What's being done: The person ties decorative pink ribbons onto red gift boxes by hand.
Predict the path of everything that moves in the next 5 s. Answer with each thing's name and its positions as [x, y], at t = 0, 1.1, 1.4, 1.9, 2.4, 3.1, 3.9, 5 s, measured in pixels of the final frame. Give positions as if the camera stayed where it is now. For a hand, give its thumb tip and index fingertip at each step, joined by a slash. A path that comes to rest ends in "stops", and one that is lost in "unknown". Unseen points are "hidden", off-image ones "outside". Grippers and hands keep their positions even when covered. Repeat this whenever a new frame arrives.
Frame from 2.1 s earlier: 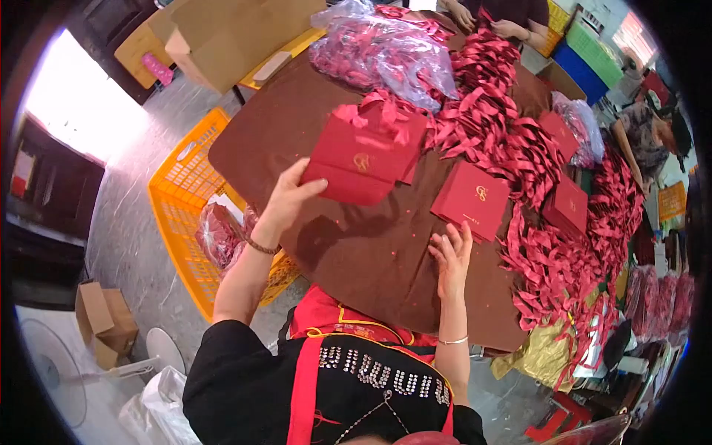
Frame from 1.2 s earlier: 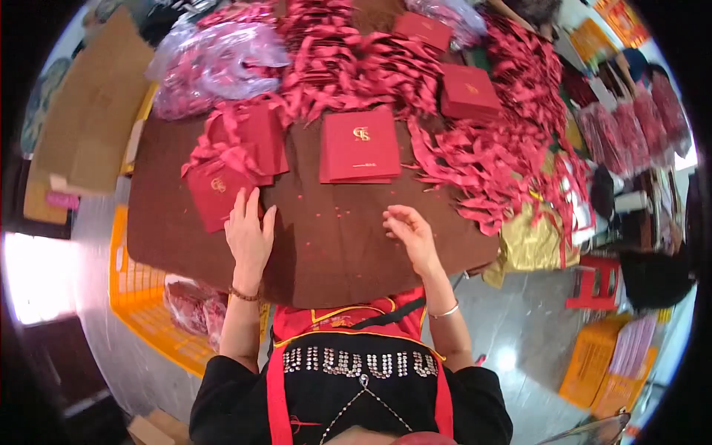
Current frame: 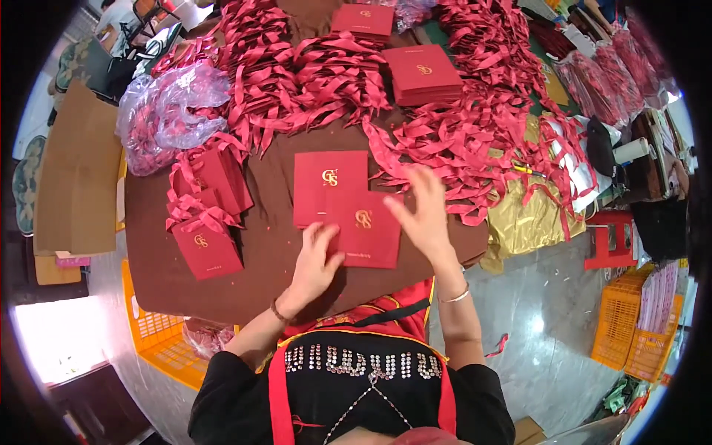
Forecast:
red paper gift bag with gold logo: [360, 229] [370, 249] [370, 249] [370, 249] [369, 246] [368, 252] [370, 256] [368, 262]
pink ribbon: hidden [416, 113] [380, 191] [355, 221] [291, 244] [287, 238] [283, 246] [294, 243]
left hand: [334, 250]/[328, 222] [408, 108]/[401, 100] [356, 225]/[364, 216] [285, 256]/[296, 249] [251, 212]/[255, 202] [341, 230]/[339, 223] [350, 230]/[346, 230] [357, 233]/[351, 235]
right hand: [389, 201]/[406, 169] [377, 209]/[385, 193] [404, 167]/[391, 160] [438, 172]/[411, 166] [392, 233]/[391, 216] [366, 227]/[373, 212] [372, 228]/[377, 220] [369, 239]/[370, 222]

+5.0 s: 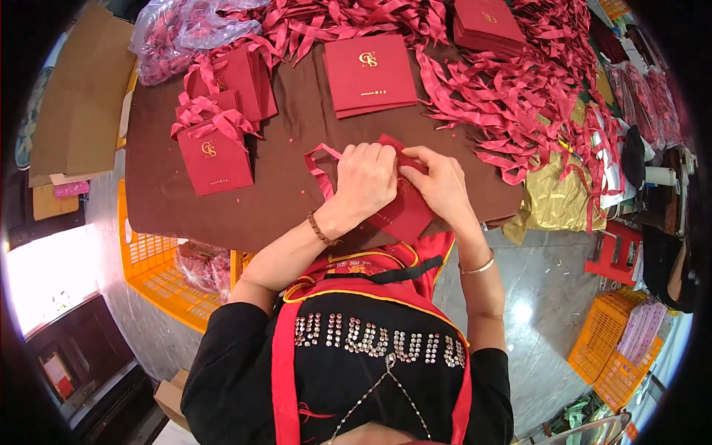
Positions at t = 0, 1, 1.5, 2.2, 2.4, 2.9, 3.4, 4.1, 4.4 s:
red paper gift bag with gold logo: [398, 196] [385, 200] [382, 198] [390, 188] [389, 188] [379, 196] [376, 206] stops
pink ribbon: [317, 161] [337, 187] [331, 180] [342, 164] [342, 157] [336, 156] [335, 170] stops
left hand: [391, 161]/[386, 162] [388, 154]/[387, 154] [399, 149]/[395, 156] [316, 245]/[342, 236] [310, 236]/[331, 222] [373, 177]/[376, 164] [391, 191]/[392, 185] [392, 191]/[391, 190] [399, 192]/[403, 186]
right hand: [404, 170]/[407, 153] [397, 176]/[403, 165] [394, 183]/[396, 172] [441, 156]/[442, 147] [429, 173]/[435, 159] [413, 189]/[422, 168] [409, 194]/[418, 181] [409, 197]/[416, 189] [412, 199]/[415, 191]

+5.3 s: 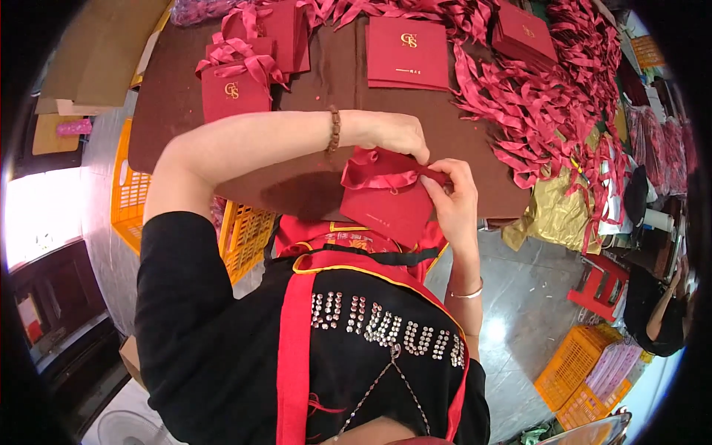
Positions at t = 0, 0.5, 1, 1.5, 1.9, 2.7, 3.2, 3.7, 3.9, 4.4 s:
red paper gift bag with gold logo: [389, 196] [402, 197] [406, 209] [386, 221] [404, 209] [420, 145] [414, 138] stops
pink ribbon: [376, 181] [384, 190] [408, 204] [401, 206] [418, 177] hidden hidden hidden hidden hidden
pink ribbon: hidden hidden hidden hidden hidden hidden hidden hidden [472, 76] [281, 85]
left hand: [416, 163]/[403, 165] [424, 168]/[421, 169] [425, 114]/[422, 121] [443, 122]/[440, 130] [454, 79]/[461, 79] [418, 111]/[421, 91] [461, 98]/[470, 91] [468, 66]/[462, 59] [478, 65]/[471, 62] [315, 12]/[338, 7]
right hand: [426, 179]/[433, 169] [429, 181]/[439, 166] [435, 190]/[444, 174] [418, 202]/[429, 181] [437, 195]/[457, 171] [375, 214]/[362, 205] outside outside [450, 442]/[480, 433] [435, 124]/[438, 115]

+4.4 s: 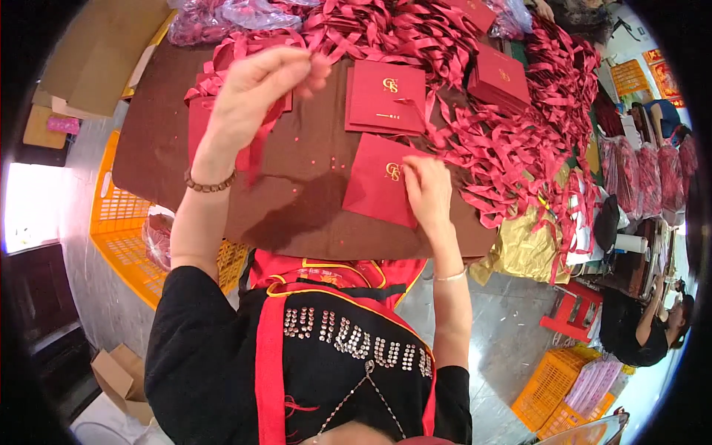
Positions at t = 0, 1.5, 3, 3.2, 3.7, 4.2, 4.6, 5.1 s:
red paper gift bag with gold logo: [386, 180] [380, 203] [375, 209] [376, 211] [373, 211] [372, 216] [373, 215] [385, 229]
pink ribbon: [265, 133] [278, 183] [293, 178] [293, 176] [281, 179] [284, 179] [290, 175] [297, 181]
left hand: [301, 64]/[324, 59] [375, 164]/[369, 163] [369, 182]/[370, 178] [376, 186]/[375, 180] [368, 174]/[373, 171] [367, 179]/[372, 170] [375, 178]/[376, 176] [387, 192]/[392, 183]
right hand: [406, 170]/[409, 160] [389, 174]/[390, 162] [385, 182]/[385, 171] [385, 187]/[384, 175] [384, 181]/[384, 170] [388, 185]/[385, 173] [389, 184]/[385, 174] [397, 187]/[389, 181]

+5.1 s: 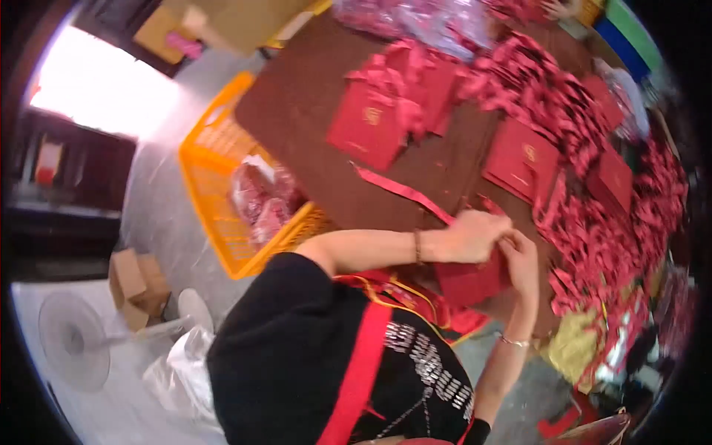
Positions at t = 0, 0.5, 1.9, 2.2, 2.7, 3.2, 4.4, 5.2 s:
red paper gift bag with gold logo: [472, 273] [466, 267] [464, 259] [454, 252] [458, 260] [466, 249] [483, 253] [472, 246]
pink ribbon: [417, 197] [414, 189] [460, 213] [439, 205] [440, 209] [432, 208] [451, 212] [441, 217]
left hand: [491, 241]/[499, 234] [485, 245]/[496, 236] [478, 211]/[471, 210] [469, 208]/[467, 209] [467, 216]/[478, 216] [446, 208]/[460, 214] [482, 221]/[479, 221] [479, 149]/[476, 147]
right hand: [501, 239]/[495, 231] [497, 237]/[491, 224] [473, 230]/[477, 217] [462, 224]/[469, 216] [460, 235]/[468, 224] [458, 223]/[464, 212] [481, 230]/[485, 218] [485, 230]/[488, 210]

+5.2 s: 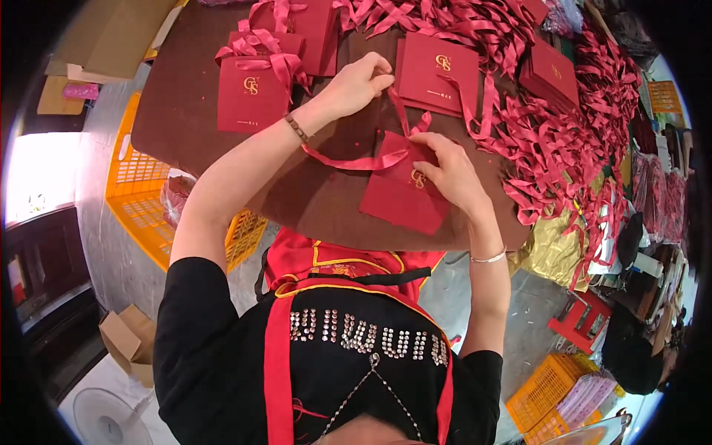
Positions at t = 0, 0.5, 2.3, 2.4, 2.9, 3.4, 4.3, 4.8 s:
red paper gift bag with gold logo: [409, 185] [410, 182] [400, 201] [400, 201] [398, 200] [392, 197] [387, 208] [391, 205]
pink ribbon: [424, 122] [437, 138] [437, 149] [437, 150] [440, 149] [440, 145] [432, 153] [436, 145]
pink ribbon: [367, 164] [376, 155] [399, 126] [399, 126] [403, 126] [399, 124] [368, 217] [383, 213]
left hand: [388, 80]/[385, 78] [318, 170]/[326, 154] [418, 187]/[413, 184] [417, 187]/[413, 184] [421, 189]/[413, 187] [420, 191]/[415, 189] [412, 178]/[394, 172] [418, 172]/[413, 177]
right hand: [419, 164]/[416, 141] [444, 178]/[453, 153] [432, 196]/[437, 185] [432, 196]/[437, 184] [434, 196]/[439, 186] [431, 196]/[434, 187] [424, 197]/[426, 181] [430, 196]/[431, 182]

